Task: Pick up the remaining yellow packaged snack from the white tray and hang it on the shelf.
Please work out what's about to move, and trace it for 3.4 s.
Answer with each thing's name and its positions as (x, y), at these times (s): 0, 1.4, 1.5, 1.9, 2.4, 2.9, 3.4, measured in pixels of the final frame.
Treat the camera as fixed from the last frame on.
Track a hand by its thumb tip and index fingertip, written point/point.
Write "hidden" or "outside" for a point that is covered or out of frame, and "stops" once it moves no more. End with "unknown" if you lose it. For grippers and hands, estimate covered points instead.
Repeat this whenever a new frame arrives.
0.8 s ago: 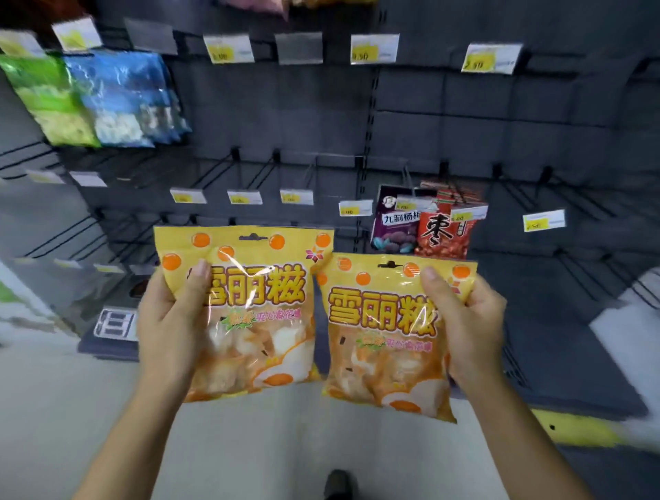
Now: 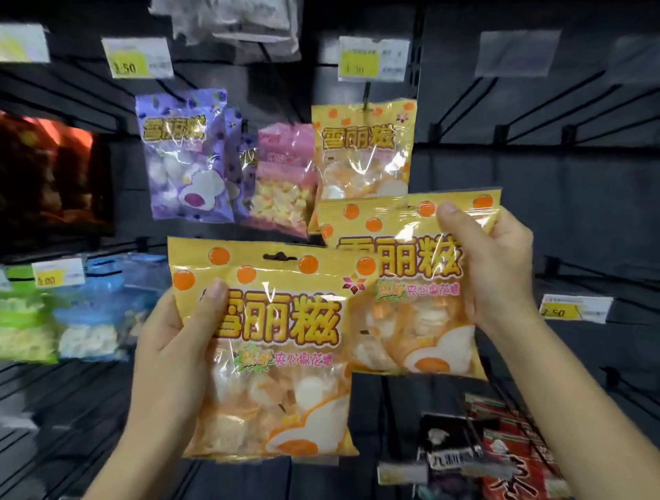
yellow marshmallow snack bag: (273, 348) (326, 228) (327, 229) (333, 212) (366, 180) (364, 154) (358, 167)
yellow marshmallow snack bag: (408, 286) (363, 130) (363, 141) (367, 117) hidden hidden hidden
left hand: (223, 279)/(234, 278) (295, 172)/(303, 176) (296, 174)/(304, 175) (303, 150)/(314, 156) (334, 116)/(340, 122) (324, 75)/(329, 94) (318, 91)/(318, 109)
right hand: (436, 202)/(441, 213) (393, 91)/(398, 98) (391, 100)/(395, 106) (396, 101)/(409, 108) (421, 108)/(416, 125) (415, 87)/(409, 105) (413, 99)/(409, 117)

